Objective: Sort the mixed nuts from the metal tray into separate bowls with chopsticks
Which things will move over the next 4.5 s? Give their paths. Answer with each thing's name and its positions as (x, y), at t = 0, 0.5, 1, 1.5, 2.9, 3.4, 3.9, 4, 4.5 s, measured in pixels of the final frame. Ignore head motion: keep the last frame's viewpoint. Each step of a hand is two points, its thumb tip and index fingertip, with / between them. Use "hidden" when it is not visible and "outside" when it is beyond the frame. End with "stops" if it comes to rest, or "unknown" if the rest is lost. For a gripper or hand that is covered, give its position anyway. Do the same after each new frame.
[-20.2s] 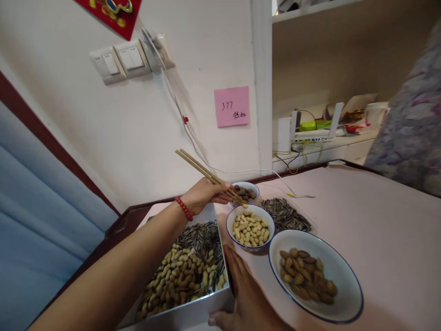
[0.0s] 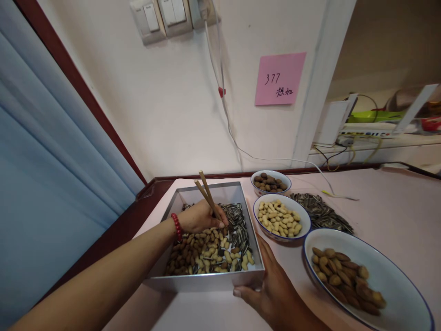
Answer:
pair of wooden chopsticks: (212, 203) (212, 199) (193, 179) (298, 189) (211, 203) (215, 204) (198, 176) (204, 166) (232, 163)
brown almond: hidden hidden (231, 221) (354, 264) hidden hidden hidden hidden hidden
pale peanut: hidden hidden hidden hidden hidden (225, 240) (232, 221) (245, 214) (271, 212)
left hand: (224, 226)/(228, 226) (225, 224)/(228, 223) (226, 207)/(226, 206) (348, 241)/(342, 235) (225, 235)/(231, 237) (227, 235)/(230, 235) (224, 210)/(227, 208) (235, 200)/(238, 198) (262, 196)/(261, 194)

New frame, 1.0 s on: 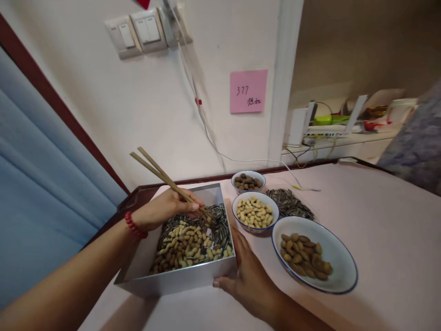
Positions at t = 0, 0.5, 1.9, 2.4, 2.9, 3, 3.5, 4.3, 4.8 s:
pair of wooden chopsticks: (172, 185) (259, 185) (193, 206) (197, 206) (176, 182) (181, 172) (206, 168) (198, 206) (199, 207)
brown almond: (209, 220) (298, 241) hidden hidden hidden hidden hidden hidden hidden
pale peanut: hidden hidden hidden (207, 239) (209, 220) (219, 212) (241, 207) hidden hidden
left hand: (203, 208)/(205, 207) (294, 223)/(292, 220) (206, 234)/(211, 236) (208, 234)/(211, 234) (202, 210)/(205, 208) (210, 200)/(213, 198) (232, 194)/(234, 193) (210, 236)/(215, 237) (211, 238)/(216, 239)

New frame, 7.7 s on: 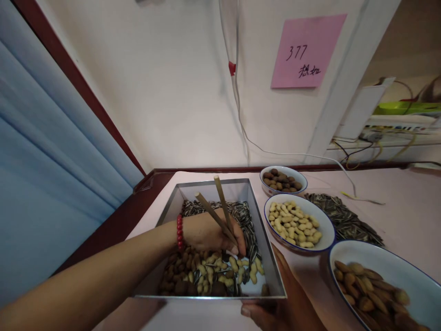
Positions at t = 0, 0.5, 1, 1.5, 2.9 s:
pair of wooden chopsticks: (224, 219) (227, 217) (200, 178) (336, 193) (209, 203)
brown almond: hidden hidden (252, 239) (414, 297) hidden
left hand: (241, 256)/(248, 258) (242, 252)/(249, 254) (237, 223)/(242, 222) (426, 292)/(415, 278) (228, 233)/(231, 233)

